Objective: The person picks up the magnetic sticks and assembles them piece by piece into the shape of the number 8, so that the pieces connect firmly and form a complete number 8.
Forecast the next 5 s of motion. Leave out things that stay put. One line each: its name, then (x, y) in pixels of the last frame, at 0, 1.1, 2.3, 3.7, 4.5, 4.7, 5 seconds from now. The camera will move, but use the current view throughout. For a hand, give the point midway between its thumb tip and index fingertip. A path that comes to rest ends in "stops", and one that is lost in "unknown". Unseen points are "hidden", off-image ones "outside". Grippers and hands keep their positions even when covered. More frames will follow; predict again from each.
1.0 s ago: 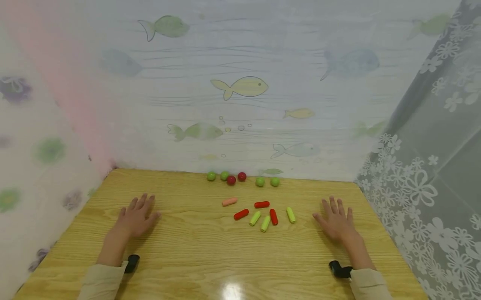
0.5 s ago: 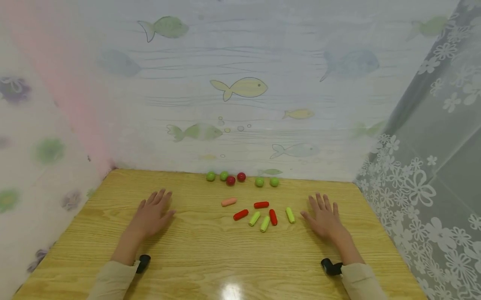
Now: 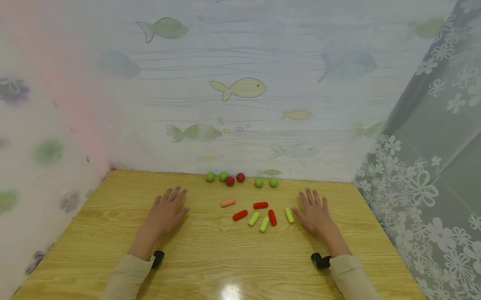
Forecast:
green magnetic ball: (274, 182) (274, 182) (274, 186) (275, 189) (272, 190) (269, 193) (263, 194)
left hand: (185, 198) (212, 202) (227, 209) (226, 210) (226, 205) (227, 205) (232, 204)
right hand: (294, 200) (280, 189) (274, 186) (275, 186) (270, 189) (266, 193) (261, 194)

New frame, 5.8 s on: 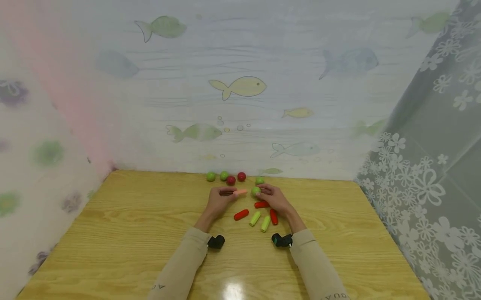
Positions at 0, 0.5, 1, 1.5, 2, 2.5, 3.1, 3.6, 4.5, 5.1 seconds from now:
pink magnetic stick: (240, 192) (242, 193) (242, 193) (247, 181) (248, 181) (249, 182) (247, 174) stops
green magnetic ball: (256, 191) (254, 193) (254, 193) (258, 183) (259, 183) (259, 183) (258, 174) stops
green magnetic ball: (210, 177) (210, 177) (210, 177) (210, 177) (210, 177) (210, 177) (210, 177) (210, 177) (218, 150) (221, 156)
left hand: (236, 192) (237, 192) (237, 192) (240, 180) (238, 181) (221, 174) (216, 158) (218, 152) (221, 156) (224, 162)
right hand: (254, 190) (252, 192) (253, 192) (257, 181) (259, 181) (258, 181) (257, 172) stops

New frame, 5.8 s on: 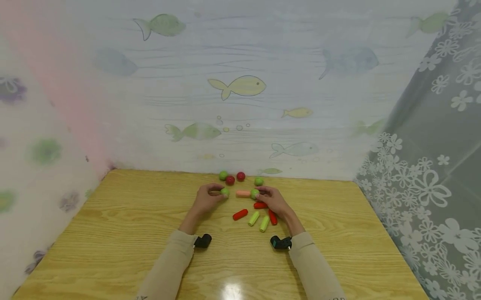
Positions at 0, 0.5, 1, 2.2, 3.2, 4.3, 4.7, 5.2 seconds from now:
green magnetic ball: (225, 193) (226, 193) (228, 200) (231, 199) stops
red magnetic stick: (240, 214) (240, 214) (240, 214) (240, 214) (240, 218) (236, 223) (233, 217) (231, 211)
left hand: (224, 192) (225, 192) (224, 197) (224, 196) (237, 223) (231, 225) (229, 220) (228, 217)

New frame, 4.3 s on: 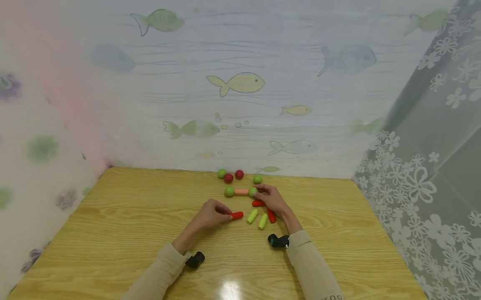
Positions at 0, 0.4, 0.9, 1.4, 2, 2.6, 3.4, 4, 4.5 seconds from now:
pink magnetic stick: (241, 192) (240, 192) (241, 192) (240, 192) (241, 191) (240, 191) (241, 191) (241, 193) (243, 203)
green magnetic ball: (253, 192) (252, 192) (252, 192) (252, 191) (252, 191) (252, 191) (252, 191) (253, 193) (255, 202)
green magnetic ball: (229, 192) (229, 192) (229, 192) (229, 191) (229, 190) (229, 191) (229, 191) (229, 193) (231, 206)
red magnetic stick: (236, 216) (234, 210) (232, 204) (227, 200) (227, 200) (227, 200) (228, 201) (229, 203) (233, 217)
left hand: (230, 216) (228, 212) (227, 209) (223, 202) (225, 204) (226, 204) (227, 204) (228, 206) (231, 220)
right hand: (252, 190) (251, 190) (251, 190) (251, 190) (251, 189) (251, 189) (251, 190) (252, 191) (256, 202)

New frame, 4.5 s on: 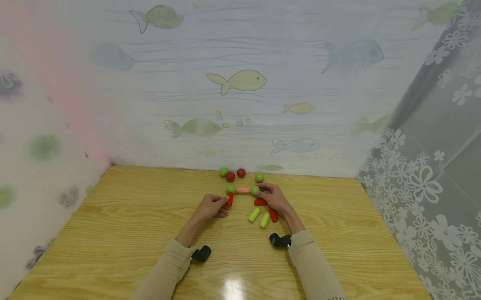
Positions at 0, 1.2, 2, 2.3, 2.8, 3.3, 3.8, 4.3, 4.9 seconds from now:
pink magnetic stick: (243, 190) (243, 191) (244, 200) (244, 200) (242, 187) stops
green magnetic ball: (231, 190) (231, 190) (232, 202) (232, 202) (230, 186) stops
red magnetic stick: (230, 200) (229, 202) (232, 214) (231, 215) (229, 200) (229, 200) (229, 200) (229, 200) (227, 190)
green magnetic ball: (223, 172) (223, 172) (223, 172) (223, 172) (223, 172) (223, 175) (225, 161) (220, 165) (218, 177)
dark red magnetic ball: (230, 177) (230, 177) (230, 177) (230, 177) (230, 177) (230, 177) (234, 168) (241, 171) (247, 173)
left hand: (227, 201) (220, 196) (214, 192) (215, 189) (215, 185) (219, 174) (223, 161) (218, 165) (217, 178)
right hand: (253, 188) (254, 189) (259, 199) (258, 198) (260, 196) (255, 188) (234, 189) (229, 189) (226, 189)

